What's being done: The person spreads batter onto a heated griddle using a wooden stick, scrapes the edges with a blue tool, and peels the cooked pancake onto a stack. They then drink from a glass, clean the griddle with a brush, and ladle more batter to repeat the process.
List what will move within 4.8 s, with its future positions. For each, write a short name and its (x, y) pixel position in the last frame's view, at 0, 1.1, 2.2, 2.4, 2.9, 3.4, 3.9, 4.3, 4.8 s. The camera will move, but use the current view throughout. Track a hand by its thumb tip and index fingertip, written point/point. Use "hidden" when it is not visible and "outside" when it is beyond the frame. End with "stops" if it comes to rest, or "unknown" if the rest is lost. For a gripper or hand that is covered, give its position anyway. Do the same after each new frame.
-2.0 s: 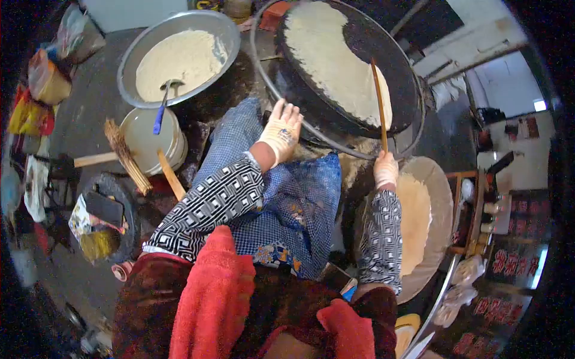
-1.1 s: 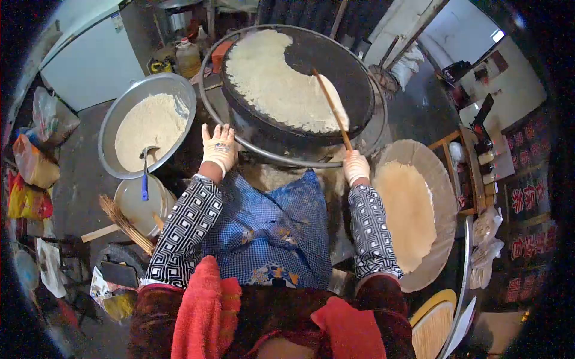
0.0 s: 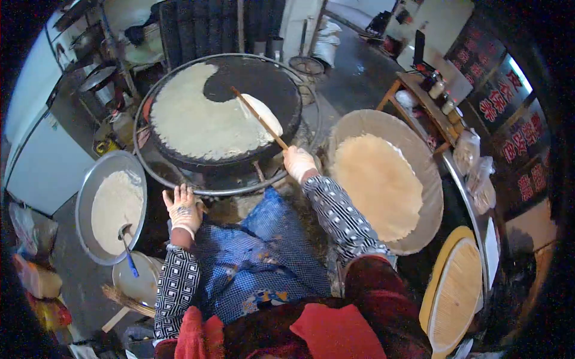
thin wooden spreading stick: (261, 119) (241, 137) (257, 123) (261, 123) (252, 128) (262, 123) (265, 119) (269, 125) (264, 124)
round rotating griddle with metal ring: (226, 109) (216, 112) (201, 133) (199, 133) (196, 135) (204, 135) (205, 132) stops
left hand: (199, 206)/(188, 189) (190, 202)/(182, 187) (199, 204)/(194, 192) (191, 202)/(188, 191) (203, 204)/(199, 189) (204, 207)/(200, 192) (194, 205)/(187, 190) (186, 199)/(174, 184) (213, 205)/(209, 191)
right hand: (285, 154)/(290, 157) (282, 170)/(289, 170) (286, 154)/(295, 155) (287, 153)/(296, 153) (286, 155)/(296, 156) (289, 156)/(299, 158) (293, 150)/(301, 153) (293, 155)/(301, 157) (291, 156)/(300, 157)

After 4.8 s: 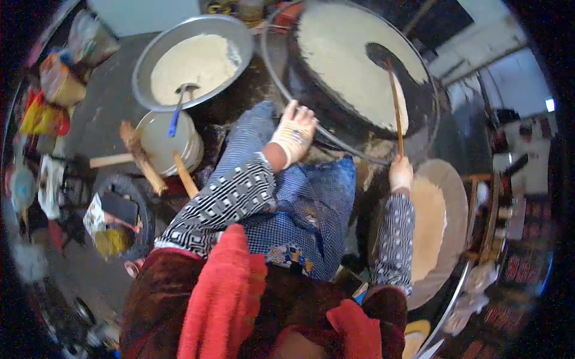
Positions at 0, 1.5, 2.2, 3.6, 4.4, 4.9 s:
thin wooden spreading stick: (396, 109) (388, 105) (402, 109) (371, 97) (389, 102) (365, 94)
round rotating griddle with metal ring: (359, 67) (387, 73) (380, 71) (354, 70) stops
left hand: (308, 133)/(312, 118) (295, 124)/(303, 105) (305, 144)/(314, 123) (302, 133)/(308, 117) (314, 142)/(320, 126) (297, 116)/(298, 107)
right hand: (395, 154)/(398, 161) (394, 155)/(393, 160) (398, 153)/(397, 158) (388, 148)/(392, 155) (390, 149)/(394, 157) (375, 161)/(381, 168)

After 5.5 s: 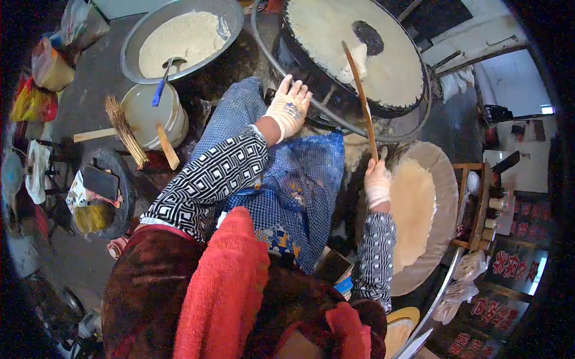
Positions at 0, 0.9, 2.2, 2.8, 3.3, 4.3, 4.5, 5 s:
thin wooden spreading stick: (362, 101) (344, 79) (380, 70) (382, 59) (395, 69) (370, 68) (394, 89) (368, 68)
metal ladle with blue handle: (164, 80) (164, 80) (164, 80) (164, 80) (164, 80) (168, 72) (164, 73) (207, 17)
left hand: (301, 113)/(307, 92) (261, 63)/(268, 50) (279, 88)/(283, 78) (249, 50)/(248, 48) (258, 64)/(255, 62) (171, 92)/(163, 85) (162, 99)/(158, 81) (203, 43)/(197, 32)
right hand: (370, 160)/(376, 165) (372, 134)/(377, 140) (386, 118)/(389, 124) (395, 105)/(396, 113) (390, 108)/(387, 105) (359, 99)/(353, 90) (363, 111)/(365, 108) (350, 102)/(348, 98)

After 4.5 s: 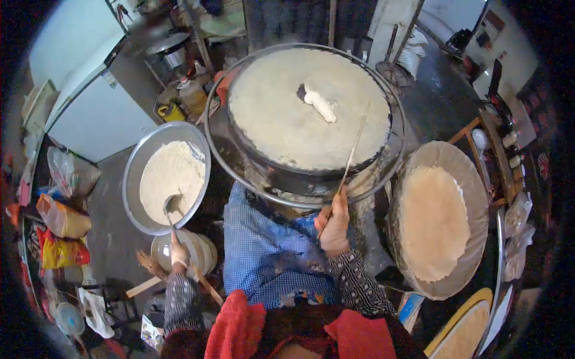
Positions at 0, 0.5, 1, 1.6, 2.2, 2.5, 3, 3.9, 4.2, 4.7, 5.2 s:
thin wooden spreading stick: (354, 151) (323, 143) (346, 145) (298, 121) (333, 157) (369, 122) (318, 130) (330, 136) (283, 155) (303, 140) (362, 139)
metal ladle with blue handle: (171, 221) (174, 178) (288, 104) (269, 117) (177, 210) (179, 214) stops
left hand: (182, 243)/(170, 230) (185, 206)/(175, 193) (292, 134)/(283, 116) (272, 125)/(276, 130) (186, 213)/(184, 212) (233, 177)/(230, 159) (303, 212)/(292, 191) (238, 188)/(235, 169) (277, 202)/(266, 195) (258, 192)/(252, 177) (307, 212)/(299, 203)
right hand: (336, 195)/(339, 184) (323, 191)/(321, 181) (333, 196)/(331, 185) (315, 182)/(317, 168) (369, 215)/(361, 207) (378, 171)/(377, 162) (335, 183)/(332, 174) (338, 188)/(338, 174) (304, 209)/(303, 192) (312, 192)/(314, 178) (356, 182)/(356, 172)

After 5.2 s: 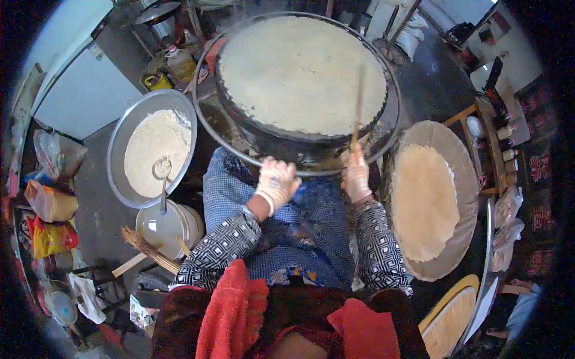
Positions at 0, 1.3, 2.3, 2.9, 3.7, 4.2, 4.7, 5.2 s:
thin wooden spreading stick: (358, 108) (266, 93) (365, 107) (359, 88) (381, 91) (291, 145) (170, 255) hidden
wide flat wooden scraper stick: (184, 248) (184, 248) (184, 248) (184, 248) (184, 248) (184, 248) (184, 248) (207, 263)
left hand: (298, 180)/(290, 171) (315, 186)/(308, 170) (228, 145)/(225, 125) (249, 167)/(247, 157) (197, 127)/(199, 121) (335, 226)/(339, 221) (288, 229)/(287, 219) (283, 235)/(284, 224)
right hand: (351, 152)/(350, 142) (299, 148)/(296, 132) (380, 161)/(382, 143) (384, 138)/(382, 122) (384, 132)/(383, 128) (339, 210)/(320, 206) (191, 260)/(188, 253) (315, 274)/(312, 289)

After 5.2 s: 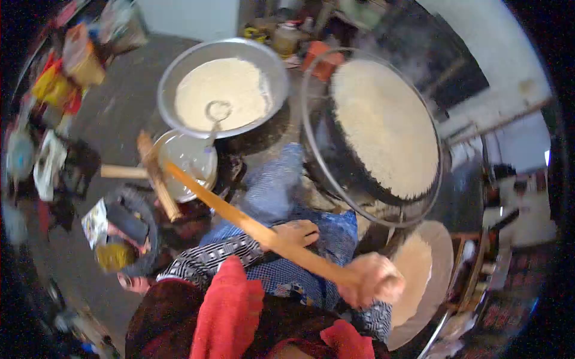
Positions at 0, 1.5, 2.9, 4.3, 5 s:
wide flat wooden scraper stick: (261, 233) (323, 143) (408, 186) (386, 161) (382, 187)
round rotating griddle with metal ring: (383, 128) (393, 138) stops
left hand: (313, 244)/(317, 235) (317, 128)/(326, 94) (322, 174)/(320, 166) (391, 155)/(400, 134) (383, 191)/(401, 160)
right hand: (380, 287)/(362, 301) (334, 211)/(341, 195) (385, 226)/(387, 217) (383, 212)/(380, 201) (359, 259)/(368, 246)

